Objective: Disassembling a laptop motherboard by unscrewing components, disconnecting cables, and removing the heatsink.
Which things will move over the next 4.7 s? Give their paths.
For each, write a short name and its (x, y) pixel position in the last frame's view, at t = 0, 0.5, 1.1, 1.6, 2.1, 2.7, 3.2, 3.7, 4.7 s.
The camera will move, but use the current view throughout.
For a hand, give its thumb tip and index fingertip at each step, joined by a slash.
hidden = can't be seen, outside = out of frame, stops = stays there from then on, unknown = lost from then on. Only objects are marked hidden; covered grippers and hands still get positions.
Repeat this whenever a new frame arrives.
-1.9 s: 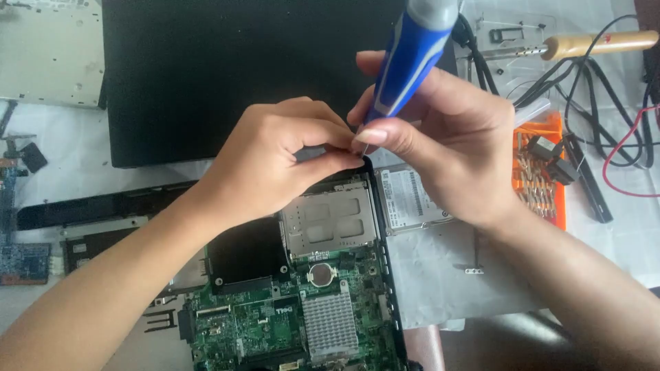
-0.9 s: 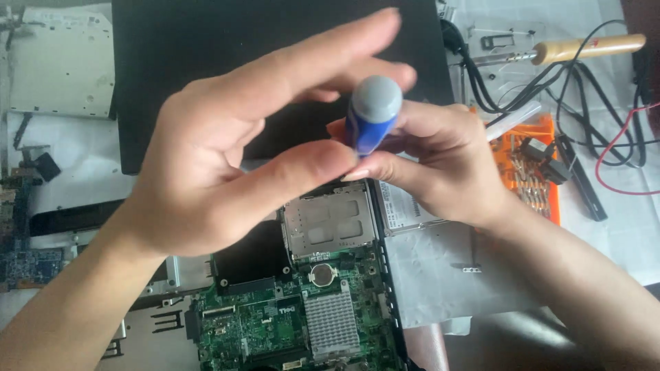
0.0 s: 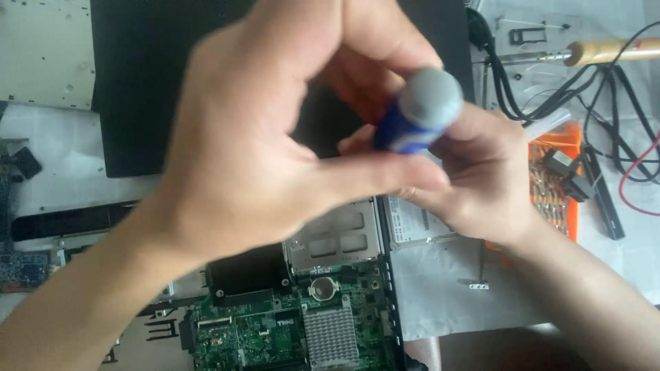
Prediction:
blue and grey screwdriver: (412, 118) (502, 56) (461, 58) (461, 60) (456, 68) (450, 70) (448, 85) (447, 130) (459, 90)
left hand: (398, 132)/(397, 95) (338, 196)/(319, 185) (339, 273)/(329, 209) (335, 273)/(335, 215) (341, 271)/(340, 210) (350, 258)/(343, 199) (325, 205)/(330, 196) (322, 209)/(329, 199) (320, 216)/(327, 203)
right hand: (388, 189)/(383, 139) (455, 98)/(452, 65) (433, 86)/(428, 60) (430, 90)/(430, 62) (418, 101)/(421, 71) (400, 127)/(412, 96) (390, 149)/(409, 110) (384, 171)/(401, 135) (401, 131)/(411, 102)

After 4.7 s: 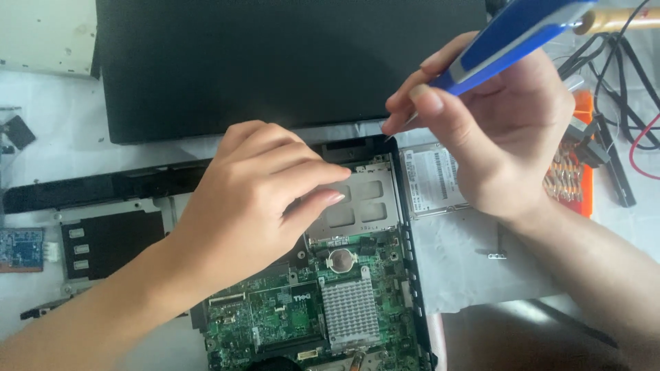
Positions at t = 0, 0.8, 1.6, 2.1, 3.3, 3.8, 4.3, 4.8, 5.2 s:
blue and grey screwdriver: (490, 54) (459, 55) (447, 95) (425, 101) (417, 133) (394, 118) (260, 145) (273, 158) (233, 143)
left hand: (334, 196)/(342, 182) (336, 205)/(344, 186) (482, 157)/(535, 72) (493, 170)/(518, 83) (448, 196)/(470, 149) (461, 153)/(409, 116) (287, 128)/(293, 118) (286, 154)/(296, 129) (265, 145)/(265, 111)
right hand: (424, 102)/(437, 69) (405, 126)/(399, 87) (402, 182)/(401, 134) (411, 161)/(386, 132) (395, 181)/(370, 136) (410, 166)/(393, 137) (391, 158)/(377, 156) (377, 142)/(369, 137) (378, 150)/(372, 142)

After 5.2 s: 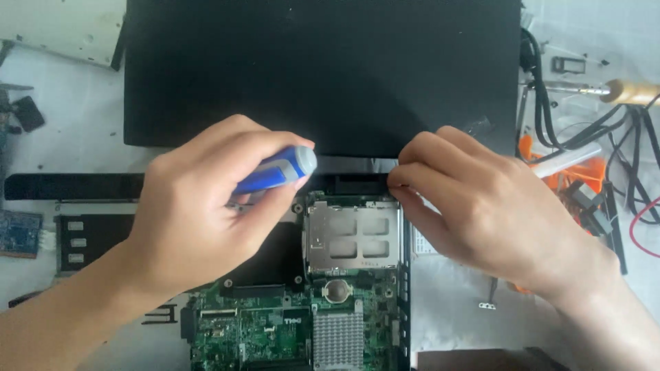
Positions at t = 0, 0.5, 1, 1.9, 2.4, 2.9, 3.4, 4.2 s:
blue and grey screwdriver: (266, 174) (252, 167) (315, 220) (262, 185) (256, 176) (283, 180) (275, 165) (274, 173)
left hand: (296, 177)/(303, 146) (294, 158)/(293, 138) (317, 214)/(339, 183) (290, 183)/(300, 144) (295, 176)/(300, 136) (317, 170)/(329, 141) (307, 156)/(313, 129) (301, 171)/(306, 143)
right hand: (406, 191)/(401, 183) (418, 198)/(411, 189) (414, 189)/(406, 176) (506, 210)/(500, 198) (596, 234)/(588, 220) (415, 212)/(398, 184) (389, 195)/(390, 183) (376, 205)/(375, 187)

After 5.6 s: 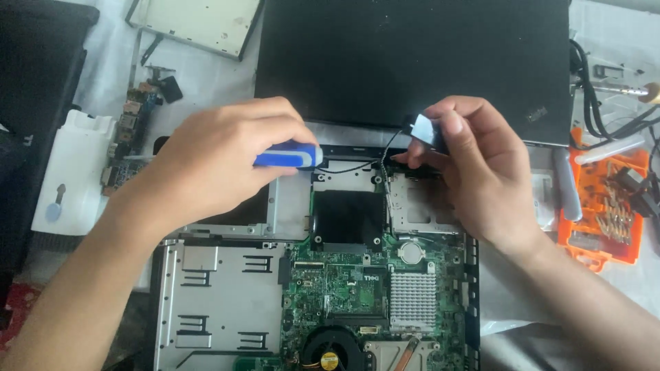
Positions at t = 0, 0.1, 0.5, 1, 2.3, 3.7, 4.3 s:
blue and grey screwdriver: (278, 158) (283, 156) (305, 155) (284, 38) (245, 44) (219, 44) (233, 113)
black speaker assembly with cable: (429, 132) (432, 132) (424, 143) (419, 174) (415, 171) (433, 157) (454, 123)
left hand: (293, 168)/(306, 147) (295, 159)/(309, 142) (303, 159)/(321, 146) (309, 60)/(314, 15) (261, 27)/outside (196, 3)/outside (266, 138)/(279, 121)
right hand: (453, 121)/(433, 115) (457, 120)/(439, 115) (448, 129)/(427, 123) (443, 154)/(413, 154) (433, 151)/(406, 151) (447, 134)/(418, 132) (481, 107)/(449, 103)

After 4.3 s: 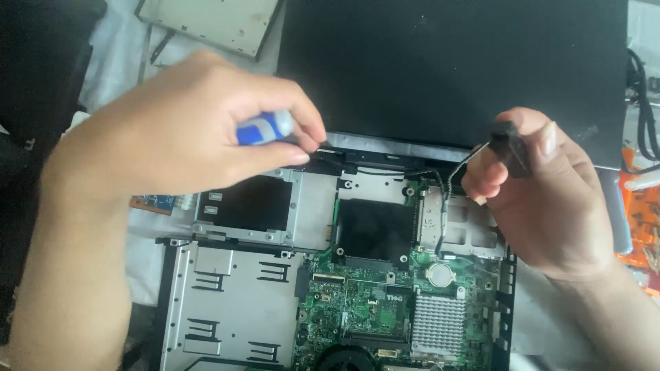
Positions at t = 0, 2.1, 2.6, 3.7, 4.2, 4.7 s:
blue and grey screwdriver: (260, 130) (204, 177) (202, 190) (516, 316) (515, 312) outside
black speaker assembly with cable: (509, 150) outside (538, 186) (640, 220) (640, 224) outside
left hand: (294, 159)/(310, 140) (243, 251)/(276, 209) (210, 203)/(253, 172) (492, 276)/(505, 264) (492, 277)/(511, 261) (532, 319)/(558, 307)
right hand: (547, 137)/(507, 128) outside/(600, 138) (473, 195)/(484, 182) (469, 178)/(481, 184) (466, 180)/(482, 179) (479, 178)/(495, 176)

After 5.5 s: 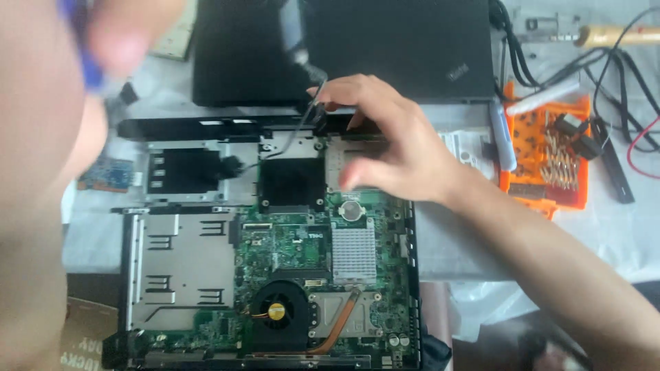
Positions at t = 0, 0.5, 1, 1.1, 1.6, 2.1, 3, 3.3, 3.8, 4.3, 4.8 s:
blue and grey screwdriver: (89, 62) (91, 59) (95, 55) (96, 54) (164, 149) (137, 221) (138, 223) (134, 222) (126, 60) outside (127, 164)
black speaker assembly with cable: (304, 108) (333, 116) (422, 45) (410, 45) (453, 23) stops
metal hard drive caddy: (186, 172) (186, 172) (186, 172) (186, 172) (186, 172) (186, 172) (186, 172) (176, 184) (237, 84) (342, 35) (342, 35)
right hand: (331, 190)/(320, 99) (316, 181)/(308, 119) (415, 57)/(424, 31) (416, 57)/(418, 30) (347, 112)/(341, 94) (354, 160)/(346, 101) (357, 204)/(349, 151) (359, 208)/(351, 156) (364, 211)/(354, 171) (359, 213)/(353, 172) (361, 218)/(373, 194)

